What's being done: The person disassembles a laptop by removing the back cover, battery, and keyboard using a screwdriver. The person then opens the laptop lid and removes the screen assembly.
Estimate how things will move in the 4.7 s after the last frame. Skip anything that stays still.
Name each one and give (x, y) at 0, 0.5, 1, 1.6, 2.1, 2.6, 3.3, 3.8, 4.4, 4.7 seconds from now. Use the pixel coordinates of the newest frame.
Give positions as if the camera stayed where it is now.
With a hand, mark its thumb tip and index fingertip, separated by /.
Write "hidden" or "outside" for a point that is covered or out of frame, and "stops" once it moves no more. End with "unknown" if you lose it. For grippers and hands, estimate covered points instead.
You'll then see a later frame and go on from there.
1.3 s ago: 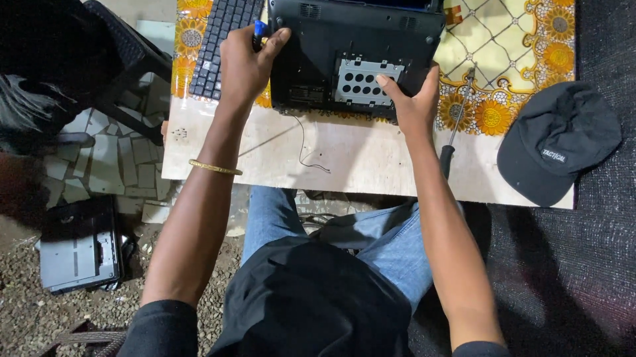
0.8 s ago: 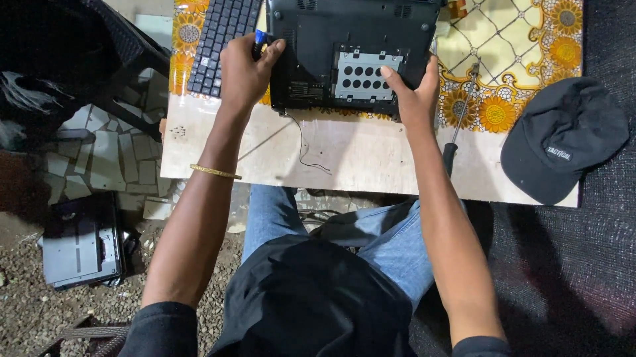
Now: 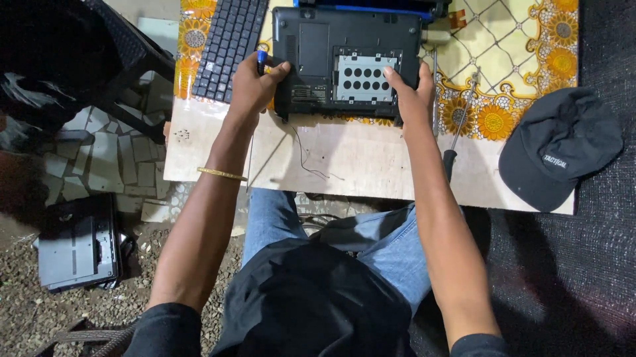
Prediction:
black laptop base: (345, 65) (336, 117) (333, 122) stops
blue-capped screwdriver: (258, 79) (241, 122) (209, 133) (266, 167) (258, 169) (259, 172) (263, 175) (280, 167) (301, 173) (286, 172)
perforated metal hard drive caddy: (366, 78) (356, 132) (354, 135) (354, 135) (354, 135) (356, 133) stops
left hand: (286, 63)/(280, 65) (277, 116)/(263, 108) (161, 108)/(210, 106) (238, 158)/(261, 165) (232, 162)/(252, 164) (224, 171)/(243, 170) (226, 173)/(244, 173) (268, 167)/(281, 160) (296, 180)/(302, 163) (274, 182)/(281, 167)
right hand: (386, 68)/(404, 56) (378, 111)/(410, 105) (375, 126)/(392, 123) (380, 124)/(403, 120) (382, 126)/(402, 119) (337, 159)/(361, 103) (344, 157)/(340, 111) (341, 157)/(342, 110) (342, 155)/(341, 109) (404, 114)/(410, 104)

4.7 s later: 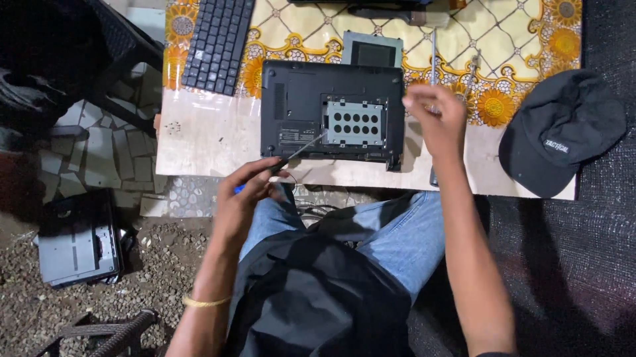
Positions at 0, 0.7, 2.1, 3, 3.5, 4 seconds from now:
blue-capped screwdriver: (279, 165) (438, 191) (415, 118) (422, 120) (423, 104) (426, 96)
perforated metal hard drive caddy: (355, 123) (354, 125) (322, 112) (208, 136) (230, 130) (223, 131)
left hand: (268, 175)/(275, 160) (332, 137)/(324, 134) (309, 113)/(306, 106) (191, 149)/(191, 147) (205, 140)/(189, 132) (298, 70)/(279, 61)
right hand: (400, 101)/(406, 91) (442, 162)/(421, 167) (388, 119)/(407, 110) (404, 124)/(413, 114) (386, 119)/(413, 103) (402, 98)/(415, 83)

